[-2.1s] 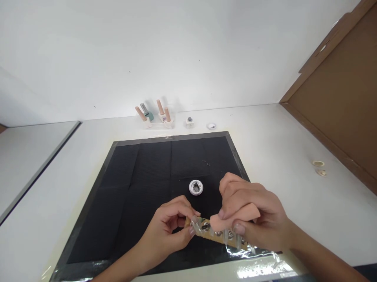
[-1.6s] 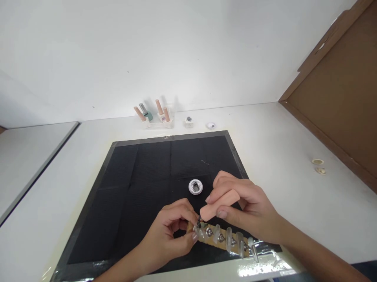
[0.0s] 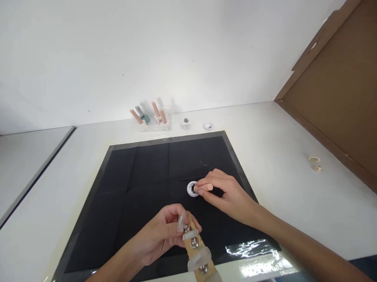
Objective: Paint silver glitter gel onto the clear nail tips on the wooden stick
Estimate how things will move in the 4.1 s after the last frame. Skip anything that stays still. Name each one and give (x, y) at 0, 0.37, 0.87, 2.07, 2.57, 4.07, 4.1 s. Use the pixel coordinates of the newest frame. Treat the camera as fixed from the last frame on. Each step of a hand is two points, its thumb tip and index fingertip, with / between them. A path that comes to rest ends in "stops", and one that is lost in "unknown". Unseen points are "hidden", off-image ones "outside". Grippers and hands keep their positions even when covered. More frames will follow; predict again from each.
wooden stick with clear nail tips: (200, 258) (204, 261) (204, 262) (208, 265) (210, 267) (190, 277) (190, 278)
gel brush with peach handle: (203, 188) (221, 199) (214, 203) (214, 204) (210, 209) (218, 208) (219, 210)
left hand: (187, 225)/(184, 226) (191, 229)/(188, 229) (192, 231)/(187, 229) (193, 236)/(189, 229) (195, 238)/(191, 230) (179, 245)/(182, 242) (180, 245)/(183, 243)
right hand: (200, 189)/(195, 192) (224, 196)/(213, 197) (214, 204)/(204, 204) (213, 202)/(205, 204) (208, 205)/(204, 208) (225, 216)/(215, 209) (224, 215)/(214, 210)

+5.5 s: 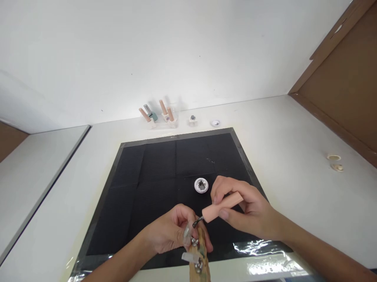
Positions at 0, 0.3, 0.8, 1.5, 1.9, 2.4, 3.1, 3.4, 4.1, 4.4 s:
wooden stick with clear nail tips: (200, 272) (200, 269) (195, 192) (198, 181) (229, 244) (220, 254) (217, 259) stops
gel brush with peach handle: (220, 208) (218, 217) (239, 161) (246, 218) (249, 197) (233, 198) stops
left hand: (190, 240)/(194, 236) (192, 238)/(194, 229) (174, 178)/(174, 179) (179, 201)/(189, 203) (207, 219)/(210, 217) (208, 227)/(206, 227) (204, 228)/(204, 228) stops
right hand: (217, 211)/(216, 207) (217, 228)/(216, 221) (237, 157)/(236, 159) (241, 225)/(241, 217) (243, 198)/(245, 199) (231, 200)/(230, 199) (233, 200)/(232, 201) (230, 198)/(230, 199) (230, 202)/(230, 202) (230, 197)/(229, 199)

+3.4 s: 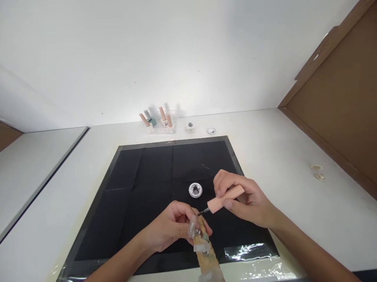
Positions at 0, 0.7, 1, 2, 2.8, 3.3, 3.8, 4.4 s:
wooden stick with clear nail tips: (207, 261) (207, 261) (206, 260) (216, 246) (217, 252) (215, 257) (213, 264) (212, 266)
left hand: (195, 230)/(196, 231) (196, 229)/(195, 229) (197, 230)/(196, 230) (198, 212)/(197, 211) (200, 221)/(198, 217) (203, 227)/(203, 225) (204, 235)/(203, 230) (206, 235)/(203, 231)
right hand: (221, 201)/(221, 202) (220, 205)/(220, 205) (221, 201)/(220, 202) (219, 195)/(218, 196) (219, 202)/(218, 203) (219, 203)/(219, 205) (216, 195)/(217, 198) (215, 204)/(216, 204)

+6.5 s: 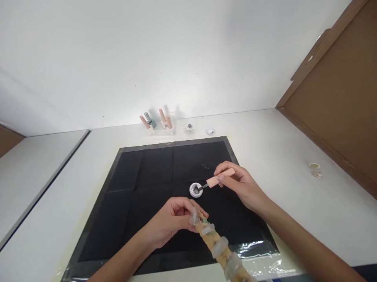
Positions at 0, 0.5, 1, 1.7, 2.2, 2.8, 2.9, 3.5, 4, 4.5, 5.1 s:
wooden stick with clear nail tips: (218, 248) (195, 187) (190, 191) (172, 207) (173, 211) (179, 210) (182, 209) (195, 218) (196, 221) (196, 222) (195, 241)
gel brush with peach handle: (219, 179) (215, 171) (212, 175) (210, 186) (208, 188) (210, 186) (214, 183) (227, 202) (222, 204) (224, 196) (215, 210)
left hand: (200, 223)/(197, 220) (174, 189)/(172, 179) (183, 197)/(181, 187) (160, 194)/(162, 193) (160, 200)/(165, 196) (165, 202)/(169, 200) (170, 202)/(172, 200) (194, 216)/(190, 214) (198, 221)/(192, 218) (196, 217)/(190, 218) (188, 218)/(189, 219)
right hand: (216, 173)/(216, 177) (216, 168)/(213, 169) (212, 174)/(210, 173) (208, 187)/(206, 190) (206, 190)/(203, 193) (207, 186)/(205, 189) (211, 181)/(209, 185) (224, 205)/(222, 207) (215, 205)/(218, 209) (221, 197)/(219, 199) (213, 214)/(210, 213)

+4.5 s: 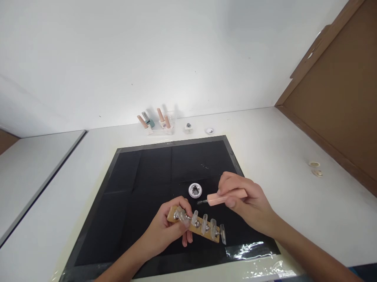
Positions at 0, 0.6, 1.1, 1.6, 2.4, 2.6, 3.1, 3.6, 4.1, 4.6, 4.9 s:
wooden stick with clear nail tips: (196, 224) (194, 244) (192, 247) (193, 248) (192, 246) (191, 241) (181, 215) (183, 224) stops
gel brush with peach handle: (224, 197) (214, 212) (217, 217) (220, 213) (217, 216) (218, 206) (220, 194) (209, 208) (209, 211) (211, 202) (213, 202)
left hand: (195, 219)/(189, 220) (187, 221)/(188, 221) (190, 227)/(190, 228) (193, 231)/(191, 230) (186, 243)/(191, 236) (187, 241)/(190, 234) (181, 219)/(180, 215) (179, 228)/(186, 227) (180, 230)/(186, 230) (179, 233)/(186, 231) (177, 230)/(183, 228)
right hand: (220, 199)/(218, 201) (212, 217)/(209, 215) (217, 220)/(216, 225) (218, 213)/(220, 220) (216, 219)/(217, 221) (215, 206)/(218, 210) (217, 194)/(217, 195) (206, 209)/(209, 218) (207, 212)/(210, 222) (206, 200)/(208, 210) (214, 206)/(208, 207)

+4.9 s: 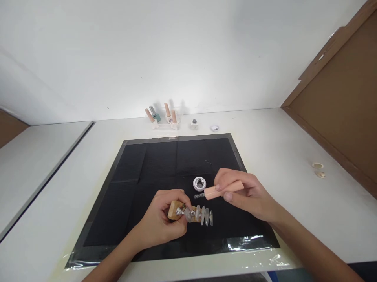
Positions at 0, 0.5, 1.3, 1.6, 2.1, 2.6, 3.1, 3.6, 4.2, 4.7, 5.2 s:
wooden stick with clear nail tips: (188, 213) (188, 214) (188, 215) (189, 217) (191, 219) (195, 223) (199, 227) (198, 227) (194, 228) (195, 227) (198, 234)
gel brush with peach handle: (221, 190) (219, 199) (221, 200) (230, 201) (224, 203) (220, 199) (223, 194) (229, 192) (213, 199) (223, 200) (223, 201)
left hand: (184, 217)/(189, 215) (182, 218)/(186, 215) (182, 220)/(186, 215) (181, 222)/(189, 221) (184, 224)/(192, 223) (195, 215)/(190, 213) (196, 207)/(195, 209) (193, 204)/(194, 204) (190, 202)/(192, 201) (191, 202)/(191, 202) (194, 210)/(196, 210)
right hand: (222, 194)/(216, 195) (221, 205)/(217, 207) (226, 206)/(225, 220) (232, 201)/(229, 209) (224, 199)/(221, 208) (221, 200)/(216, 204) (221, 194)/(218, 201) (227, 196)/(224, 197) (219, 201)/(207, 205) (229, 202)/(220, 211) (225, 204)/(220, 209)

